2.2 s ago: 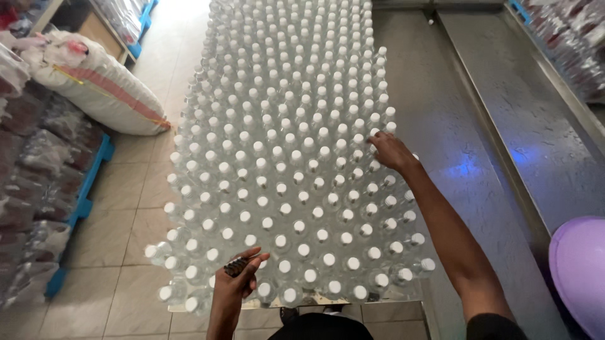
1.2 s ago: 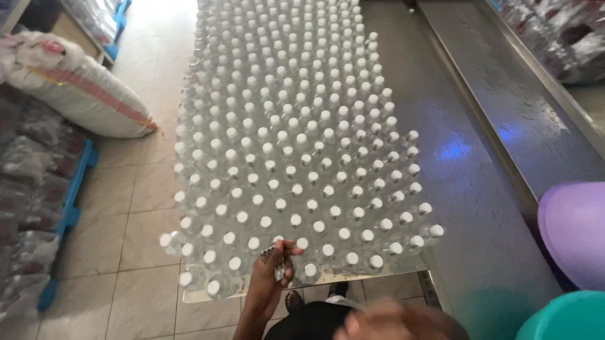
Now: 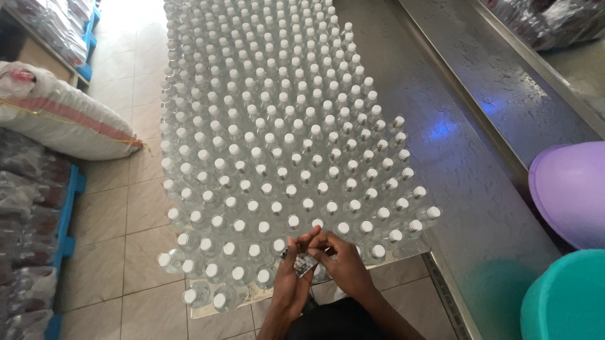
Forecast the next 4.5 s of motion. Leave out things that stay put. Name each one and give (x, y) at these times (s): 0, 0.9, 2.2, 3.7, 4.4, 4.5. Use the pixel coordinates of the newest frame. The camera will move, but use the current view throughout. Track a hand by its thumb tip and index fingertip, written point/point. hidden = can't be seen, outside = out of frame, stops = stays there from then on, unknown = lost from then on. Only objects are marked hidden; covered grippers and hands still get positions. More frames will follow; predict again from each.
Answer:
bunch of black-and-white patterned cap seals: (302, 262) (322, 222) (365, 99) stops
clear patterned cap seal: (307, 247) (348, 213) (384, 98) (373, 105) stops
left hand: (289, 240)/(310, 237) (341, 215)/(343, 215) (383, 98)/(380, 96) (369, 110)/(371, 106) (372, 112)/(361, 96) (372, 108)/(362, 94)
right hand: (309, 251)/(311, 250) (346, 218)/(350, 209) (391, 99)/(390, 97) (378, 104)/(380, 105) (379, 109)/(373, 98) (379, 111)/(374, 102)

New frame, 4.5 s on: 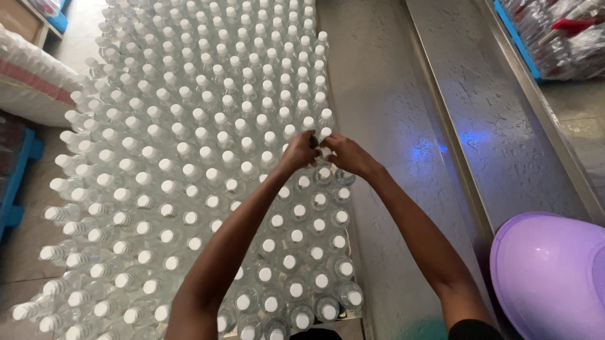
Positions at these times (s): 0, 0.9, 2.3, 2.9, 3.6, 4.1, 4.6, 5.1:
bunch of black-and-white patterned cap seals: (313, 142) (168, 281) outside (164, 277) (172, 199) (189, 160) (205, 161) (210, 162)
clear patterned cap seal: hidden hidden (146, 322) (182, 269) (192, 204) (206, 166) (213, 168) (216, 170)
left hand: (320, 152)/(315, 131) (169, 267)/(181, 248) (116, 326)/(144, 317) (184, 274)/(191, 269) (191, 201)/(195, 195) (204, 161)/(203, 162) (213, 165)/(214, 164) (215, 170)/(219, 165)
right hand: (326, 159)/(322, 147) (326, 164)/(321, 136) (151, 322)/(158, 318) (179, 286)/(175, 268) (190, 210)/(190, 202) (215, 168)/(215, 166) (215, 170)/(216, 170) (211, 176)/(210, 170)

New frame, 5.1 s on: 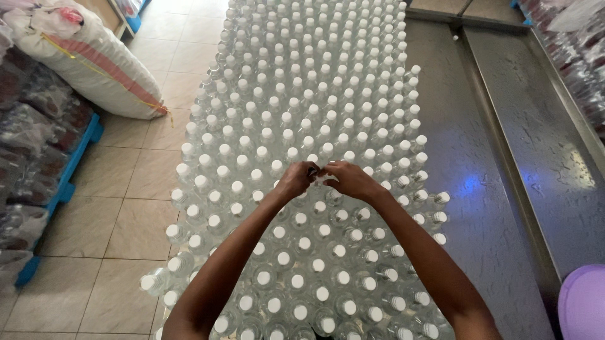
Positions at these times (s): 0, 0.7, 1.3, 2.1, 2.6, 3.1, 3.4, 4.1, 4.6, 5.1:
bunch of black-and-white patterned cap seals: (312, 170) (311, 171) (246, 214) (238, 259) (219, 264) (220, 270) (219, 268) (265, 173) (264, 173) (268, 177)
clear patterned cap seal: hidden hidden hidden (244, 243) (237, 250) (245, 263) (245, 261) (281, 175) (277, 178) (279, 180)
left hand: (316, 177)/(319, 173) (313, 181)/(314, 175) (262, 207)/(267, 196) (232, 243)/(244, 234) (222, 254)/(240, 254) (239, 265)/(246, 263) (240, 264)/(247, 259) (276, 175)/(277, 172) (274, 178)/(275, 176) (274, 184)/(277, 177)
right hand: (324, 183)/(322, 177) (320, 188)/(317, 174) (323, 189)/(318, 177) (245, 249)/(246, 241) (240, 254)/(239, 241) (246, 267)/(243, 260) (248, 261)/(246, 257) (287, 177)/(289, 175) (285, 183)/(285, 180) (286, 188)/(286, 184)

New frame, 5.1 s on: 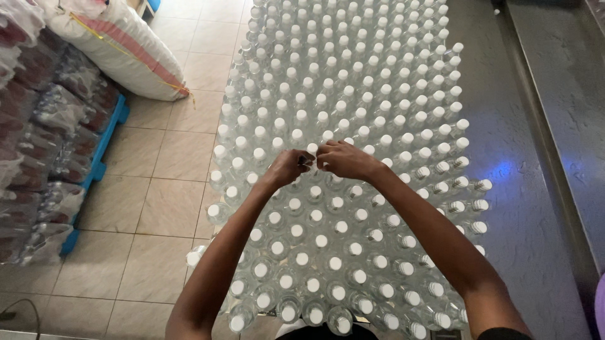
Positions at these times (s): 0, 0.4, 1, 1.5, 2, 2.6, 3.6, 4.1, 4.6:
bunch of black-and-white patterned cap seals: (302, 161) (305, 160) (239, 209) (254, 235) (251, 248) (245, 212) (261, 156) (262, 163) (265, 163)
clear patterned cap seal: hidden hidden hidden (261, 226) (257, 233) (270, 201) (275, 160) (274, 166) (273, 167)
left hand: (308, 168)/(311, 161) (310, 168)/(311, 156) (257, 204)/(261, 197) (250, 218)/(262, 205) (244, 229)/(258, 219) (255, 199)/(266, 201) (274, 159)/(274, 155) (272, 169)/(274, 165) (269, 169)/(272, 168)
right hand: (322, 172)/(323, 168) (321, 174)/(312, 156) (320, 180)/(309, 170) (258, 233)/(260, 217) (258, 236)/(259, 227) (274, 207)/(275, 194) (283, 162)/(283, 158) (279, 169)/(282, 168) (279, 177)/(273, 165)

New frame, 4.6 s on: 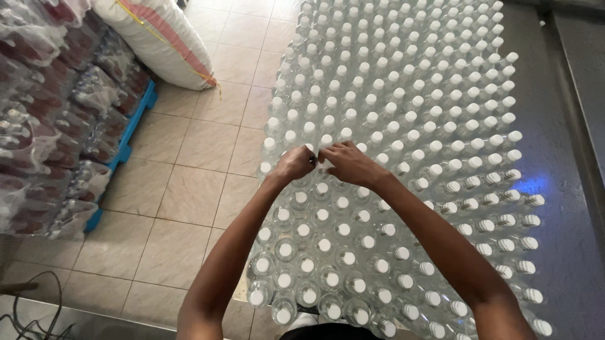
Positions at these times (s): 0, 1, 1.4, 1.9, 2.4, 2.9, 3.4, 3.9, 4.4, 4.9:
bunch of black-and-white patterned cap seals: (311, 159) (273, 221) (305, 246) (328, 251) (383, 260) (487, 213) (510, 139) (504, 134) (498, 140) (489, 146)
clear patterned cap seal: hidden (286, 209) (314, 234) (347, 239) (410, 252) (524, 226) (535, 150) (521, 140) (518, 145) (510, 148)
left hand: (315, 165)/(317, 164) (273, 207)/(284, 192) (310, 230)/(317, 212) (343, 240)/(349, 239) (397, 240)/(405, 246) (509, 222)/(503, 220) (528, 145)/(524, 144) (515, 139)/(512, 137) (506, 146)/(506, 144) (491, 149)/(487, 151)
right hand: (327, 174)/(323, 161) (294, 208)/(294, 202) (311, 239)/(312, 222) (348, 242)/(349, 233) (424, 256)/(422, 254) (550, 231)/(548, 226) (552, 153)/(555, 153) (535, 145)/(538, 143) (531, 151)/(534, 152) (528, 152)/(531, 152)

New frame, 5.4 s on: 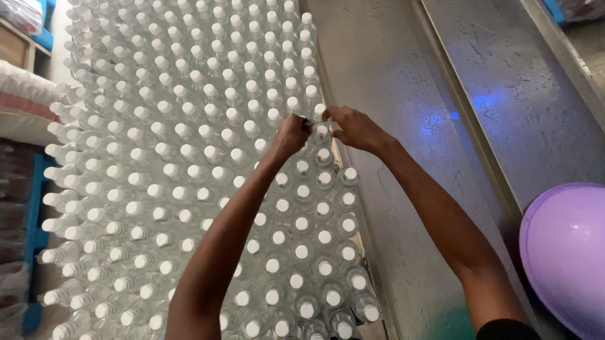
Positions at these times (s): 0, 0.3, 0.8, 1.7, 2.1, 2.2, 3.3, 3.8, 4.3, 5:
bunch of black-and-white patterned cap seals: (306, 124) (279, 132) (240, 209) (198, 293) (185, 305) (186, 309) (224, 267) (246, 237) (286, 145) (304, 95)
clear patterned cap seal: hidden hidden hidden (206, 277) (209, 308) (211, 308) (254, 265) (275, 238) (313, 149) (322, 99)
left hand: (313, 126)/(310, 136) (294, 136)/(296, 129) (243, 192)/(258, 183) (202, 276)/(215, 265) (204, 304)/(214, 292) (206, 311)/(216, 299) (258, 274)/(249, 254) (272, 242)/(275, 231) (309, 153)/(307, 147) (318, 102)/(318, 97)
right hand: (331, 134)/(326, 120) (325, 140)/(317, 127) (319, 149)/(310, 129) (202, 289)/(208, 276) (205, 323)/(209, 308) (205, 330)/(210, 313) (261, 280)/(254, 263) (280, 241)/(278, 235) (320, 156)/(319, 151) (329, 97)/(331, 97)

